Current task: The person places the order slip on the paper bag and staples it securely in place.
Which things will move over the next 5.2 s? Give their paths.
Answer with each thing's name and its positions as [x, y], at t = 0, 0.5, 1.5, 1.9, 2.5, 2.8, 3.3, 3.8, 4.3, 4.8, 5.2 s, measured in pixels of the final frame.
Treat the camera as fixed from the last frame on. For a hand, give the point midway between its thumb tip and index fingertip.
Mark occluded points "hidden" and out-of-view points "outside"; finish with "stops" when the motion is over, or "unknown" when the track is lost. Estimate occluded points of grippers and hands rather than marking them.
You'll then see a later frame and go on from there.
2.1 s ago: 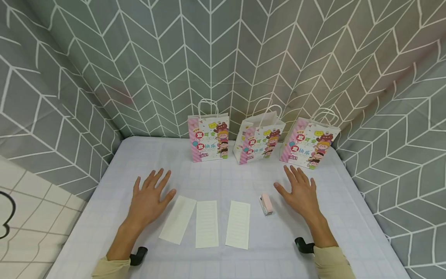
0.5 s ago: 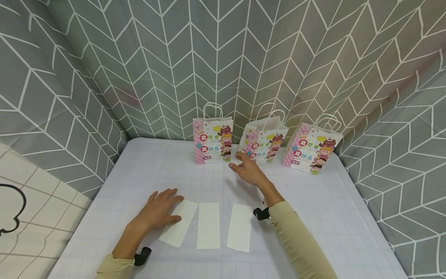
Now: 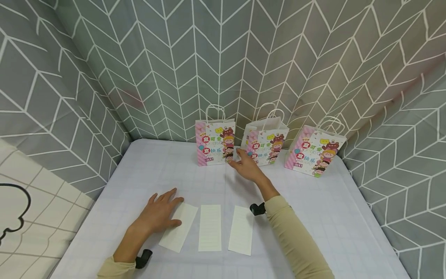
cartoon-printed paper bag: [215, 143] [215, 142] [217, 145] [216, 146] [215, 148] [214, 150] [214, 154] [215, 156] [216, 158] [219, 160] [222, 162]
white lined order slip: [179, 226] [179, 226] [180, 226] [180, 224] [183, 220] [186, 214] [189, 201] [190, 197] [193, 191] [197, 188] [203, 185]
left hand: [178, 214] [178, 215] [180, 213] [180, 214] [183, 208] [186, 201] [187, 200] [188, 196] [190, 190] [195, 187] [199, 184]
right hand: [231, 155] [231, 154] [231, 154] [228, 159] [227, 162] [227, 164] [227, 168] [229, 171] [231, 173] [233, 174] [236, 175]

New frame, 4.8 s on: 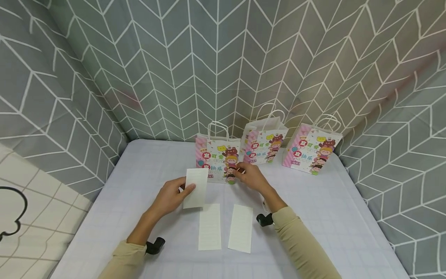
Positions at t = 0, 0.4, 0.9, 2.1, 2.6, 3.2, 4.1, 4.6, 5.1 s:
white lined order slip: [196, 188] [202, 185] [208, 180] [216, 171] [215, 165] stops
left hand: [194, 186] [198, 184] [203, 181] [208, 171] [207, 165] [207, 163] [209, 152] stops
right hand: [232, 173] [234, 174] [236, 176] [235, 180] [234, 181] [233, 181] [233, 181] [234, 181] [234, 175]

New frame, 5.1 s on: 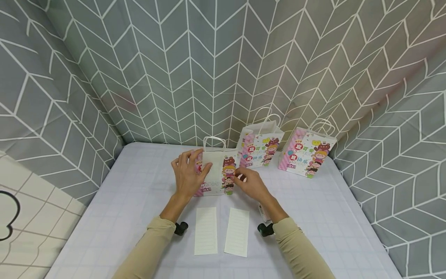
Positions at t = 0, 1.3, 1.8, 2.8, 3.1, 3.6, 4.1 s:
right hand: [231, 178] [228, 156] stops

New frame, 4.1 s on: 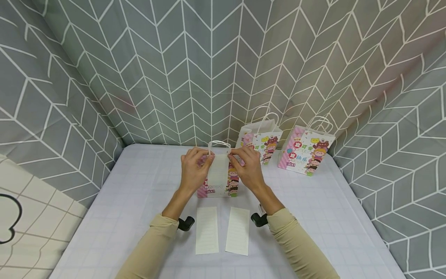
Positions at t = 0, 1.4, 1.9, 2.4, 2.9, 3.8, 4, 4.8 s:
small pink stapler: [263, 210] [263, 210] [265, 209] [264, 209] [261, 211] [259, 212] [258, 205] [255, 194]
right hand: [227, 156] [258, 192] [267, 207] [265, 209] [261, 211] [258, 211] [257, 204] [254, 189]

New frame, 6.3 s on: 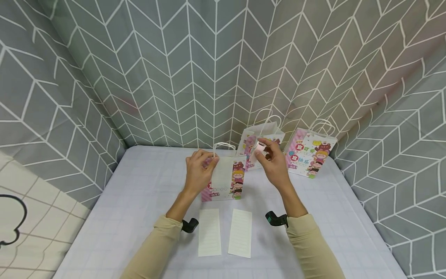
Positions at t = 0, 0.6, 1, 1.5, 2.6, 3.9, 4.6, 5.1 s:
small pink stapler: [258, 152] [238, 145] [226, 149] [224, 154] stops
right hand: [256, 146] [236, 140] [224, 145] [220, 150] [219, 152] [222, 158] stops

